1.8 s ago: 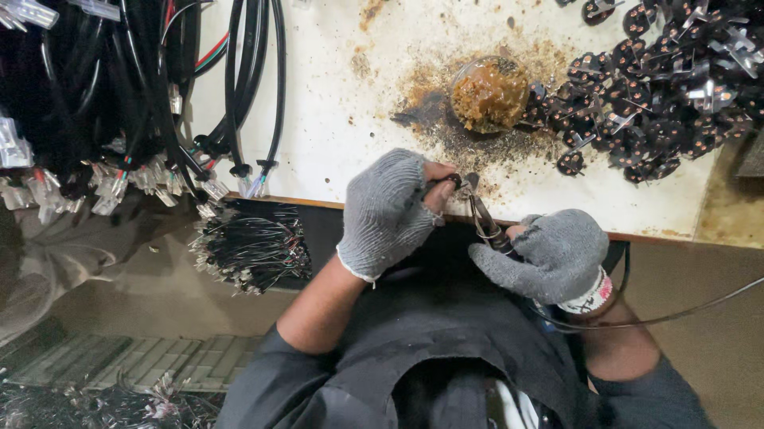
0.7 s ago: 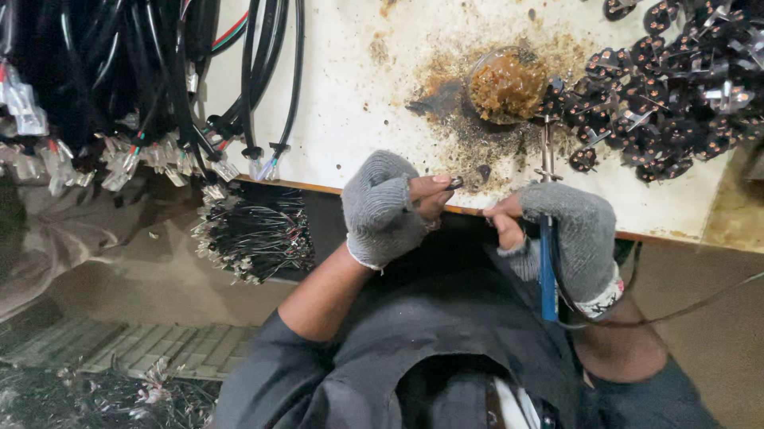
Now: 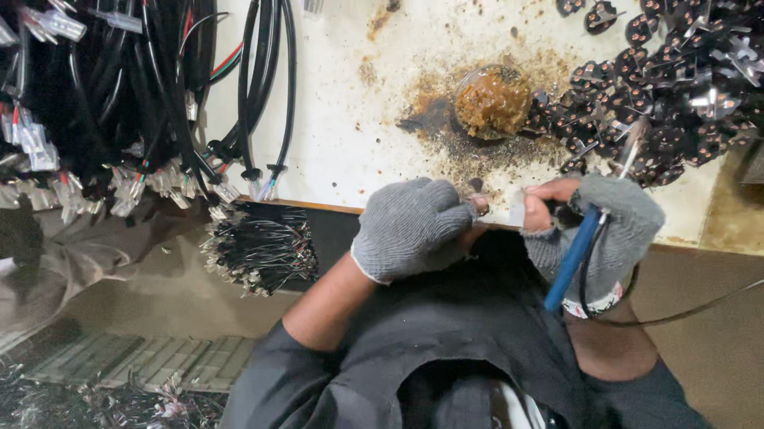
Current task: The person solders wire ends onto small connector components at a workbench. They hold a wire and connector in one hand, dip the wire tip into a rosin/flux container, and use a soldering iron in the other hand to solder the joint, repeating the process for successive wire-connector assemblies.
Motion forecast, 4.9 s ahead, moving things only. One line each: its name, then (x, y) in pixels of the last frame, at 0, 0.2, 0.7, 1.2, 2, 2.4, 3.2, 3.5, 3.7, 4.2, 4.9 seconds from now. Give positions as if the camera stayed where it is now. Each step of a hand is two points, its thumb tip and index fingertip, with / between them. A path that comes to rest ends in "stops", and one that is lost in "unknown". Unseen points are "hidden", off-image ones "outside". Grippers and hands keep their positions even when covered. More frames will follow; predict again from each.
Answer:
blue-handled soldering iron: (593, 217) (561, 213) (538, 219) (595, 252) (577, 236) (577, 259) (567, 231) (579, 241) (577, 205) (556, 199) (568, 235)
black cable with red and green wires: (291, 81) (291, 81) (233, 84) (395, 283) (357, 242) (432, 242) (437, 231) (434, 239) (400, 138) (419, 125) (436, 221)
left hand: (477, 233)/(475, 216) (426, 204)/(423, 187) (241, 113)/(232, 114) (406, 296)/(410, 278) (461, 253)/(454, 239) (453, 265)/(471, 219) (462, 242)/(461, 230) (468, 226)/(452, 223) (440, 136)/(425, 136) (461, 118)/(443, 116) (462, 223)/(455, 209)
right hand: (530, 186)/(565, 190) (490, 204)/(520, 203) (475, 210)/(503, 200) (502, 239)/(514, 231) (499, 237)/(509, 223) (498, 253)/(502, 249) (486, 237)/(547, 209) (492, 229)/(506, 223) (510, 189)/(523, 188) (500, 191)/(519, 185) (509, 267)/(527, 214)

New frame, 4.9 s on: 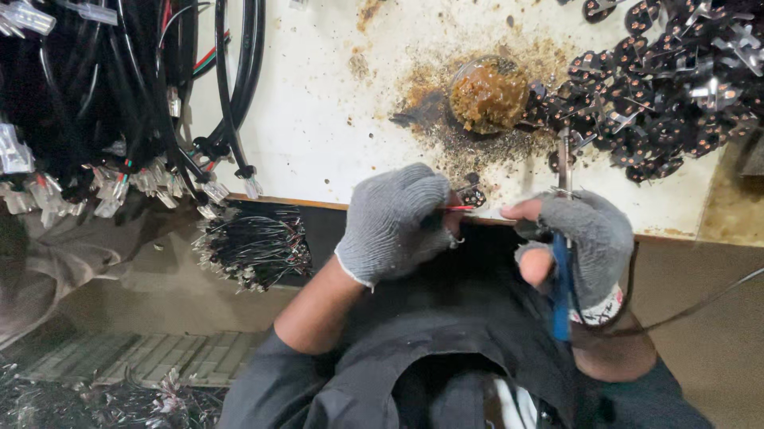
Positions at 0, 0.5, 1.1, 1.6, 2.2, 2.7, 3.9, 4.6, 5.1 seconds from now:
blue-handled soldering iron: (562, 232) (543, 269) (525, 263) (524, 268) (537, 268) (539, 270) (527, 281) (554, 211) (550, 202)
black cable with red and green wires: (430, 218) (449, 210) (451, 204) (450, 210) (452, 209) stops
left hand: (455, 221)/(448, 207) (465, 221)/(447, 202) (465, 212)/(456, 190) (470, 215)/(458, 193) (467, 216)/(459, 192) (465, 213)/(459, 194) (471, 217)/(457, 204) stops
right hand: (503, 265)/(520, 211) (513, 261)/(514, 243) (507, 263)/(502, 246) (508, 262)/(502, 248) (507, 253)/(506, 230) (511, 256)/(512, 237) (503, 268)/(499, 251) (494, 213)/(501, 206) (471, 210)/(488, 186)

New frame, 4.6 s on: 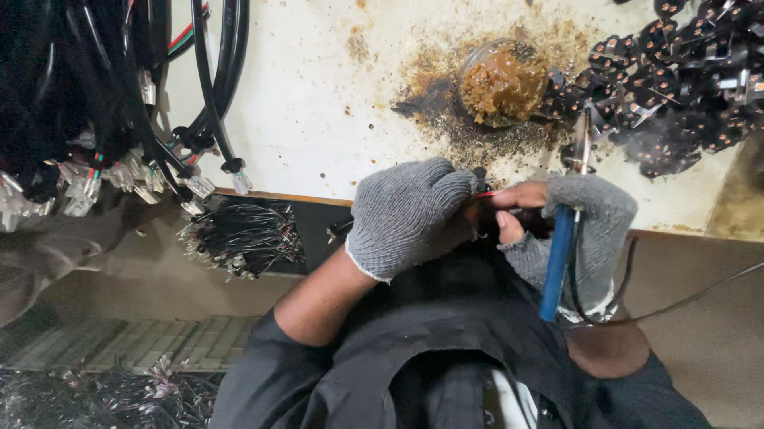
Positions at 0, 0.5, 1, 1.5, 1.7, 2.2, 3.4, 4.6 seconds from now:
blue-handled soldering iron: (567, 212) (566, 205) (571, 218) (583, 221) (579, 219) (576, 225) (584, 225) (599, 197)
small round black connector: hidden hidden (483, 198) (487, 178) (486, 176) (486, 179) (485, 173) (431, 61)
black cable with red and green wires: (461, 205) (465, 207) (456, 221) (455, 218) (455, 219) (465, 215) (462, 214) (420, 100)
left hand: (475, 217)/(465, 195) (473, 215)/(464, 199) (476, 246)/(470, 213) (479, 230)/(476, 222) (480, 233)/(476, 219) (483, 243)/(473, 231) (482, 239)/(471, 228) (459, 106)/(439, 106)
right hand: (503, 212)/(510, 205) (480, 210)/(499, 185) (479, 220)/(510, 209) (503, 235)/(564, 198) (494, 216)/(554, 200) (497, 241)/(558, 209) (492, 243)/(529, 217) (523, 177)/(542, 177)

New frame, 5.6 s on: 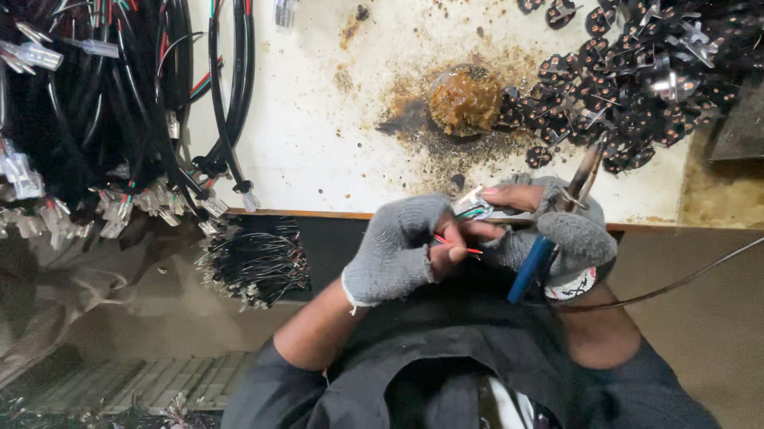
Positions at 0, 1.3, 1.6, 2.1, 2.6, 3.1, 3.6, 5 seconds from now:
blue-handled soldering iron: (555, 222) (519, 210) (516, 256) (503, 253) (514, 256) (501, 256) (509, 254) (531, 218)
small round black connector: (470, 203) (461, 180) (458, 176) (456, 170) (455, 172) (454, 173) (455, 171) (459, 191)
black cable with red and green wires: (434, 235) (448, 178) (445, 179) (444, 173) (443, 178) (442, 179) (443, 177) (446, 192)
left hand: (462, 255)/(454, 253) (456, 182)/(440, 183) (447, 193)/(435, 190) (451, 184)/(439, 174) (452, 187)/(440, 178) (452, 183)/(438, 180) (452, 190)/(442, 177) (456, 199)/(441, 197)
right hand: (496, 225)/(493, 196) (474, 211)/(482, 181) (486, 241)/(487, 221) (488, 259)/(481, 234) (485, 254)/(486, 229) (483, 255)/(485, 233) (489, 246)/(486, 227) (489, 200)/(493, 189)

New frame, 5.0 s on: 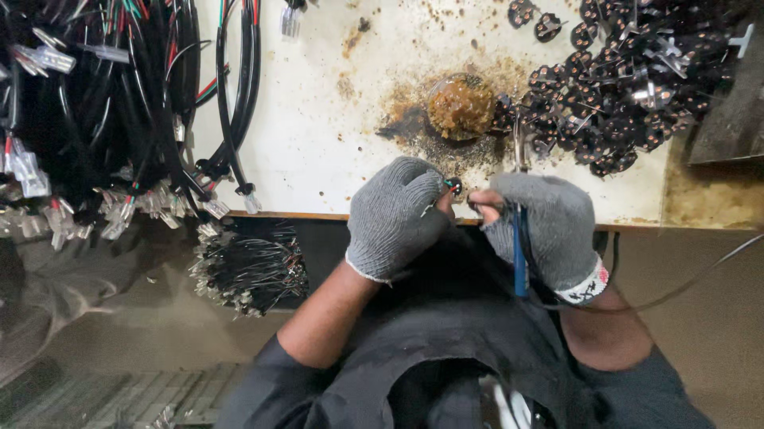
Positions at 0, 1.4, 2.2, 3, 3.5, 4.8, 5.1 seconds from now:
blue-handled soldering iron: (521, 210) (525, 206) (518, 218) (517, 195) (567, 219) (579, 264) (556, 276)
small round black connector: (454, 186) (470, 194) hidden hidden hidden hidden hidden
black cable with red and green wires: (222, 100) (222, 100) (222, 100) (223, 85) (383, 240) (421, 249) (434, 256)
left hand: (450, 193)/(437, 191) (455, 207)/(446, 198) (538, 47)/outside (246, 97)/(201, 63) (394, 252)/(387, 233) (442, 264)/(438, 260) (456, 271)/(447, 257)
right hand: (482, 193)/(485, 183) (458, 211)/(493, 202) (491, 199)/(488, 178) (473, 185)/(495, 178) (501, 224)/(527, 196) (486, 254)/(523, 247) (480, 269)/(544, 254)

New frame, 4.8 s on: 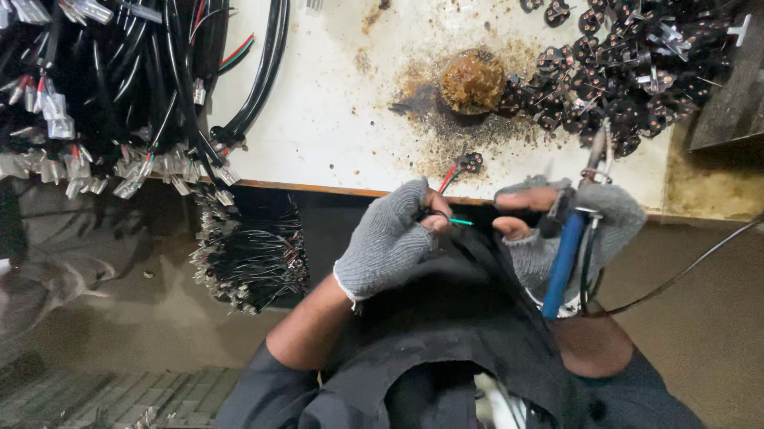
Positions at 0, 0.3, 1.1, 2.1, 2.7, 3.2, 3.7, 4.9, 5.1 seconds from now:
blue-handled soldering iron: (578, 217) (555, 229) (552, 223) (550, 208) (564, 185) (543, 147) (518, 155) (574, 168) (535, 197)
black cable with red and green wires: (424, 214) (437, 218) (434, 221) (425, 215) (395, 187) (404, 75) (407, 79) (444, 166) (444, 165)
left hand: (444, 223)/(440, 221) (458, 229)/(449, 217) (459, 231)/(458, 219) (459, 222)/(451, 212) (428, 181)/(415, 184) (440, 76)/(428, 74) (438, 84)/(430, 79) (464, 164)/(453, 160) (460, 179)/(453, 161)
right hand: (487, 212)/(524, 200) (481, 228)/(544, 205) (480, 225)/(531, 197) (483, 219)/(490, 211) (503, 186)/(535, 165) (484, 149)/(526, 127) (470, 156)/(484, 131) (561, 191)/(552, 149) (509, 201)/(511, 169)

